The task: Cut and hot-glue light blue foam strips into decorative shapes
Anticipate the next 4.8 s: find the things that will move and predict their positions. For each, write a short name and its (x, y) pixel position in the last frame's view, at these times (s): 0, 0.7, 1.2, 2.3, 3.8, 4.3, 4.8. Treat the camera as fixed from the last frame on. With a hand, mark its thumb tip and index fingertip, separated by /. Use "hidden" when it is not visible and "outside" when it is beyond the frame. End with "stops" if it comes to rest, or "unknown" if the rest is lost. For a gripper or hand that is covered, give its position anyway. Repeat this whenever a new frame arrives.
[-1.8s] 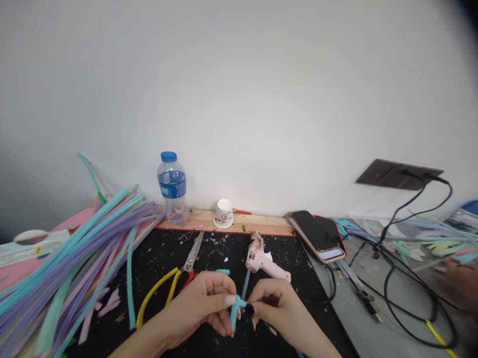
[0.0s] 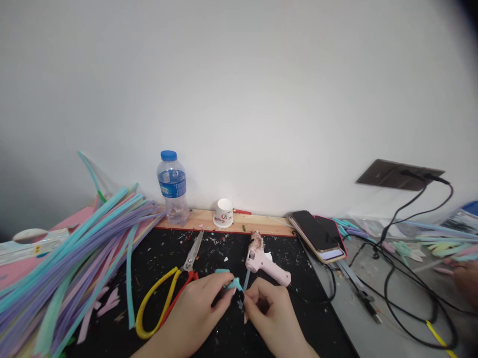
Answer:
left hand: (232, 292)/(237, 281) (233, 286)/(238, 289) (236, 291)/(243, 299) (234, 289)/(232, 265) (227, 291)/(238, 268) stops

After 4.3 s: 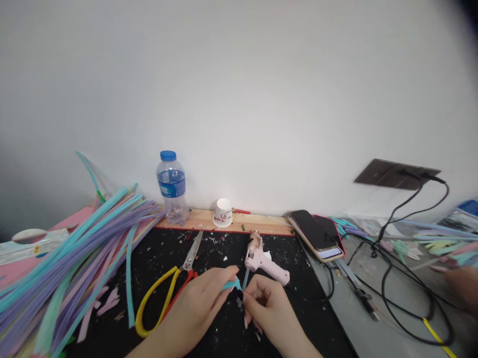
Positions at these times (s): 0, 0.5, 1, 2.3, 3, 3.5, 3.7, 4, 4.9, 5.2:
light blue fuzzy strip craft piece: (235, 283) (234, 284) (235, 284) (235, 292) (236, 287) (231, 298) (230, 309) (235, 288) stops
left hand: (228, 291)/(240, 272) (229, 289)/(237, 269) (229, 287)/(235, 264) (238, 283)/(231, 260) (236, 286)/(232, 260) (238, 288)/(235, 266) (238, 298)/(239, 276) (237, 289)/(232, 260) (226, 292)/(238, 273) (226, 292)/(238, 271)
right hand: (238, 294)/(245, 304) (238, 289)/(245, 302) (246, 293)/(247, 306) (244, 297)/(243, 311) (246, 297)/(244, 309) (241, 299)/(243, 313) (240, 306)/(239, 319) (243, 293)/(247, 309) (240, 300)/(241, 315) (240, 297)/(242, 314)

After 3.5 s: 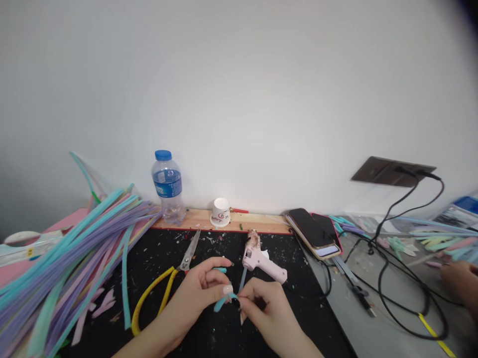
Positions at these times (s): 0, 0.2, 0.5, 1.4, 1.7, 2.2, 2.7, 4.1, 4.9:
light blue fuzzy strip craft piece: (228, 297) (226, 308) (231, 287) (229, 288) (228, 287) (232, 289) (231, 285) (229, 293) (229, 290)
left hand: (234, 287)/(231, 265) (234, 298)/(236, 275) (233, 289)/(229, 259) (223, 291)/(235, 272) (223, 291)/(235, 270) (228, 285)/(225, 259) (225, 286)/(227, 258) (235, 296)/(231, 259) (233, 286)/(229, 255)

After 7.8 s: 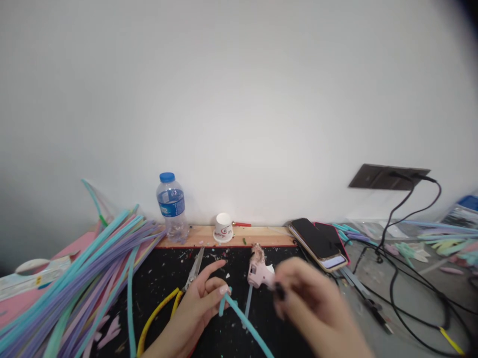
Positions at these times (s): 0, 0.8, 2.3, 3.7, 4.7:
left hand: (229, 285)/(227, 262) (234, 304)/(228, 265) (229, 305)/(237, 290) (221, 298)/(228, 295) (228, 297)/(240, 297)
right hand: (261, 308)/(259, 299) (239, 294)/(248, 317) (241, 303)/(241, 319) (224, 313)/(228, 320) (230, 301)/(236, 314)

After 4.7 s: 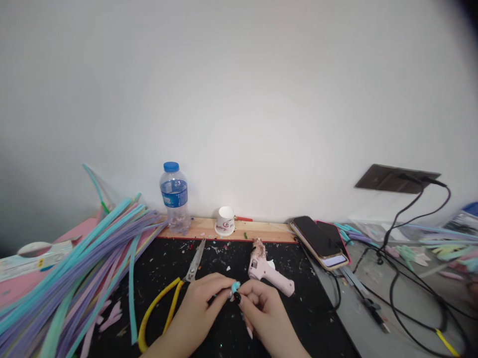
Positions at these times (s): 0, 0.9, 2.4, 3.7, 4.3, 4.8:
light blue fuzzy strip craft piece: (235, 287) (236, 287) (230, 302) (229, 290) (231, 287) (233, 286)
left hand: (230, 289)/(242, 289) (234, 289)/(244, 293) (237, 287)/(234, 301) (233, 278)/(233, 286) (228, 291)/(236, 283) (236, 287)/(234, 301)
right hand: (233, 293)/(238, 306) (239, 290)/(242, 299) (237, 296)/(242, 314) (239, 292)/(244, 306) (239, 300)/(242, 316) (241, 288)/(243, 305)

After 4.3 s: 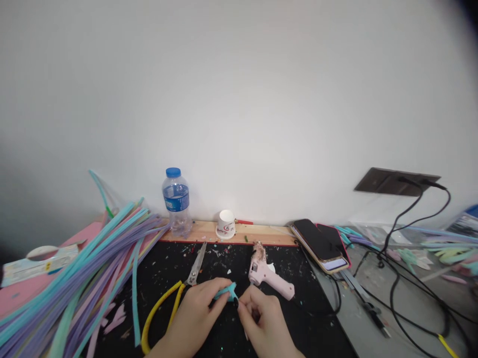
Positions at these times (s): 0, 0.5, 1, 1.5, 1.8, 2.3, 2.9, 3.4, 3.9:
left hand: (229, 294)/(236, 287) (236, 290)/(234, 304) (233, 292)/(238, 293) (237, 291)/(232, 297) (237, 287)/(231, 300) (233, 280)/(232, 294) (236, 285)/(230, 299) (233, 290)/(235, 276) (227, 298)/(236, 286)
right hand: (239, 303)/(242, 319) (240, 292)/(243, 308) (242, 299)/(238, 308) (241, 302)/(237, 314) (242, 301)/(242, 313) (241, 298)/(245, 310) (239, 298)/(243, 310) (243, 293)/(247, 306) (240, 308)/(242, 322)

